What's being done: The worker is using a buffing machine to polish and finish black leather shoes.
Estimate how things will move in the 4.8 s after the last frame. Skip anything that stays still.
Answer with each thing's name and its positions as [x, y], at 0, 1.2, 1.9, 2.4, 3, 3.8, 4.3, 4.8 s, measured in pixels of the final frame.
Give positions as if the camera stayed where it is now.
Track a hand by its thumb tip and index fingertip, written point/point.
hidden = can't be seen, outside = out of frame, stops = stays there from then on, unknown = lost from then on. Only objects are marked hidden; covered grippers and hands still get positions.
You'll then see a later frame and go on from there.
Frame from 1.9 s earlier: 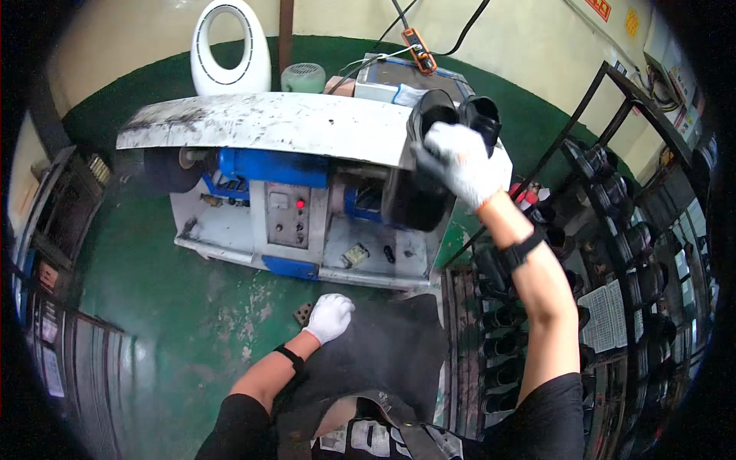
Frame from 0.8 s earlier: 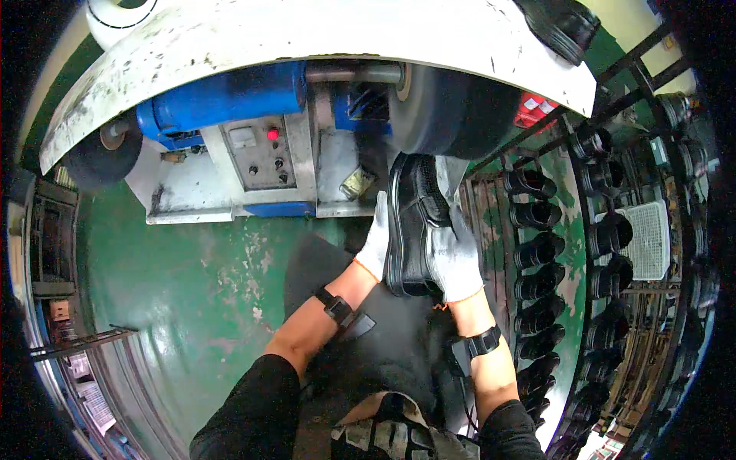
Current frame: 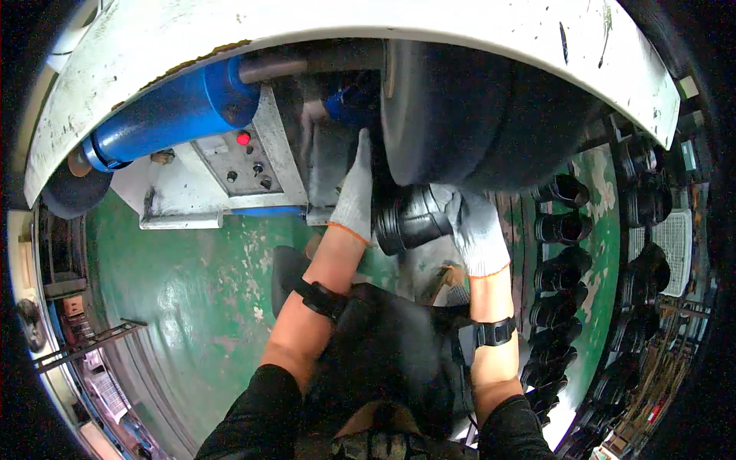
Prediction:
black leather shoe: [408, 207] [389, 226] [408, 201] [370, 169] [433, 224] [431, 222] [442, 209] [451, 246]
left hand: [366, 131]/[399, 136] [379, 150]/[411, 151] [428, 199]/[412, 165] [324, 142]/[350, 120] [384, 156]/[414, 147] [394, 155]/[419, 145] [393, 168]/[436, 162] [418, 199]/[478, 216]
right hand: [450, 190]/[444, 179] [447, 179]/[455, 153] [460, 192]/[456, 171] [421, 175]/[429, 159] [462, 165]/[474, 183] [465, 168]/[483, 141] [463, 217]/[444, 183] [408, 339]/[422, 304]

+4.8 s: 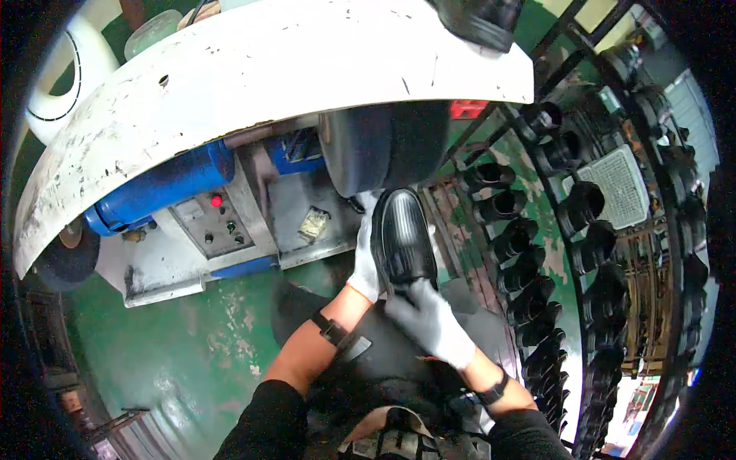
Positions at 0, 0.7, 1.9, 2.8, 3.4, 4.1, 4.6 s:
black leather shoe: [405, 244] [504, 49] outside hidden hidden hidden hidden
black leather shoe: [480, 22] hidden [509, 196] [379, 249] [350, 234] [356, 237] [355, 259]
left hand: [369, 214]/[419, 215] [409, 250]/[432, 241] [408, 240]/[427, 232] [337, 200]/[369, 193] [309, 170]/[320, 163] [322, 187]/[332, 185] [335, 188]/[344, 180]
right hand: [393, 318]/[395, 287] [528, 243]/[566, 206] [477, 257]/[478, 245] [407, 200]/[383, 199] [380, 201]/[380, 184] [383, 203]/[387, 182] [398, 184]/[390, 174]

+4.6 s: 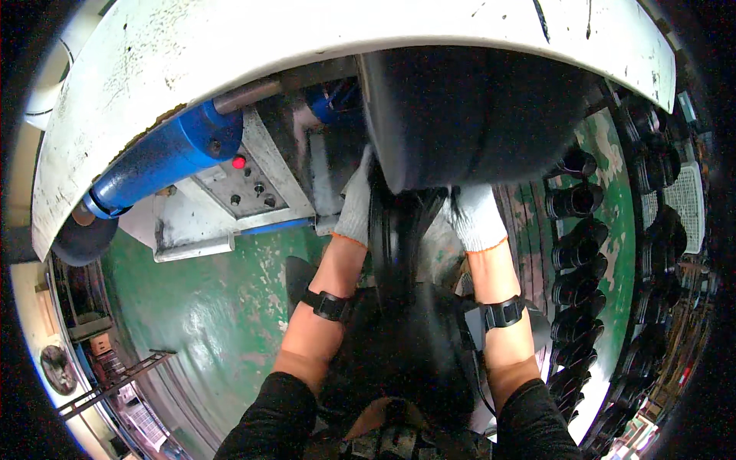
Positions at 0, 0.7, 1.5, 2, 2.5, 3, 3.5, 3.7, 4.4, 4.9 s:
black leather shoe: [399, 236] [422, 204] [378, 179] [357, 172] [455, 228] [460, 224] [448, 202] [452, 210] [680, 275] hidden
left hand: [381, 153]/[394, 143] [401, 159]/[408, 144] [322, 137]/[354, 113] [297, 136]/[330, 111] [388, 159]/[411, 137] [440, 163]/[438, 136] [388, 157]/[430, 144] [403, 161]/[446, 156] [466, 234]/[502, 233] [441, 228]/[478, 217]
right hand: [462, 157]/[453, 141] [486, 182]/[482, 157] [442, 175]/[437, 144] [393, 185]/[396, 150] [481, 183]/[489, 159] [486, 165]/[493, 138] [474, 196]/[461, 168] [488, 209]/[459, 178] [654, 360]/[707, 246] unknown

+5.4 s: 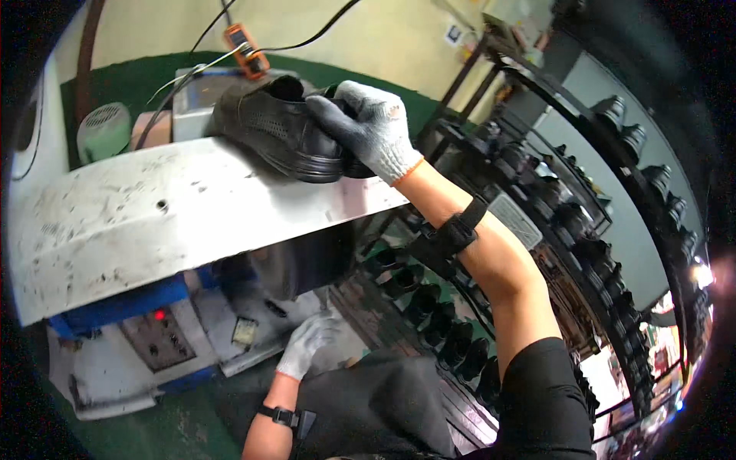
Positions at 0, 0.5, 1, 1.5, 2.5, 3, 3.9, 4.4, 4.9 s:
black leather shoe: [279, 129] [537, 41] [534, 47] [534, 47] [534, 47] hidden hidden hidden hidden
black leather shoe: [354, 144] [571, 71] [562, 75] [560, 74] [560, 74] hidden hidden hidden hidden
black leather shoe: hidden [612, 114] [612, 114] [612, 114] [607, 139] [334, 363] [308, 335] [290, 329] [270, 321]
left hand: [318, 323]/[331, 316] [338, 336]/[344, 333] [355, 351]/[353, 344] [366, 357]/[361, 348] [360, 354]/[357, 345] [302, 334]/[326, 326] [263, 298]/[291, 287] [242, 283]/[251, 280] [237, 300]/[256, 289]
right hand: [322, 107]/[345, 109] [572, 41]/[582, 54] [565, 46]/[586, 48] [544, 52]/[558, 30] [575, 163]/[578, 167] [348, 393]/[346, 393] [312, 315]/[307, 303] [309, 300]/[305, 289] [309, 313]/[300, 298]

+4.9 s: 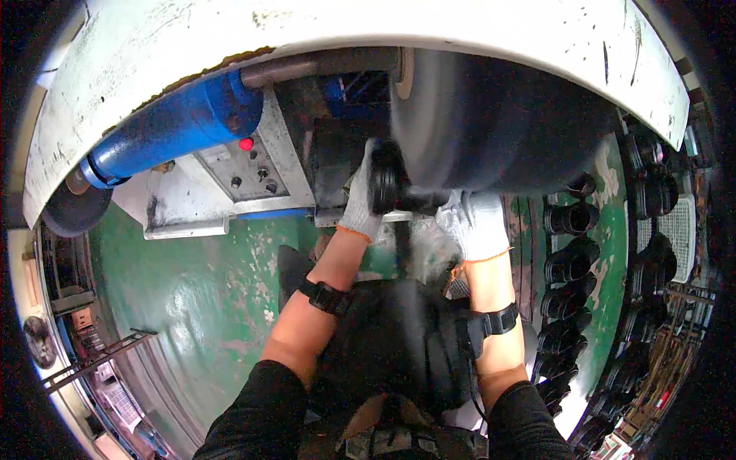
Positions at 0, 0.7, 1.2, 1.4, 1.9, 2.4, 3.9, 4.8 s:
black leather shoe: [400, 184] [415, 236] [423, 209] [426, 199] [388, 169] [402, 184] [462, 216] [632, 363]
left hand: [363, 143]/[397, 137] [385, 143]/[404, 144] [423, 167]/[440, 160] [423, 157]/[438, 151] [348, 132]/[376, 118] [356, 123]/[389, 111] [416, 158]/[447, 151] [475, 234]/[509, 260]
right hand: [456, 197]/[455, 173] [462, 183]/[464, 155] [488, 184]/[495, 158] [487, 194]/[489, 165] [442, 192]/[444, 180] [435, 169]/[444, 142] [516, 212]/[470, 180] outside/[601, 459]

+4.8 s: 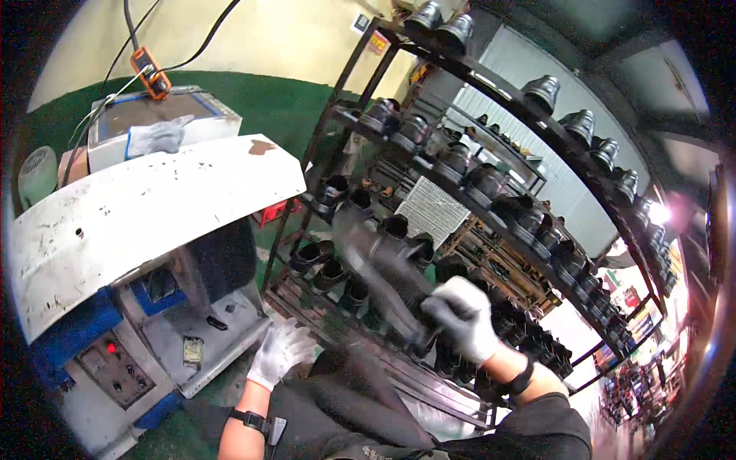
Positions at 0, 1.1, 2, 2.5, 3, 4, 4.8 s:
black leather shoe: [385, 276] [506, 61] hidden hidden hidden hidden hidden
black leather shoe: [539, 94] [539, 90] [298, 373] [255, 352] [239, 348] [222, 329] [238, 354]
left hand: [265, 326]/[295, 322] [288, 333]/[301, 331] [254, 352]/[278, 338] [209, 334]/[223, 319] [183, 319]/[197, 307] [186, 310]/[193, 301] [182, 313]/[196, 313]
right hand: [430, 310]/[429, 304] [534, 74]/[550, 74] [331, 424]/[334, 414] [267, 332]/[250, 334] [238, 320]/[228, 315] [237, 312]/[235, 306] [236, 308]/[229, 302]

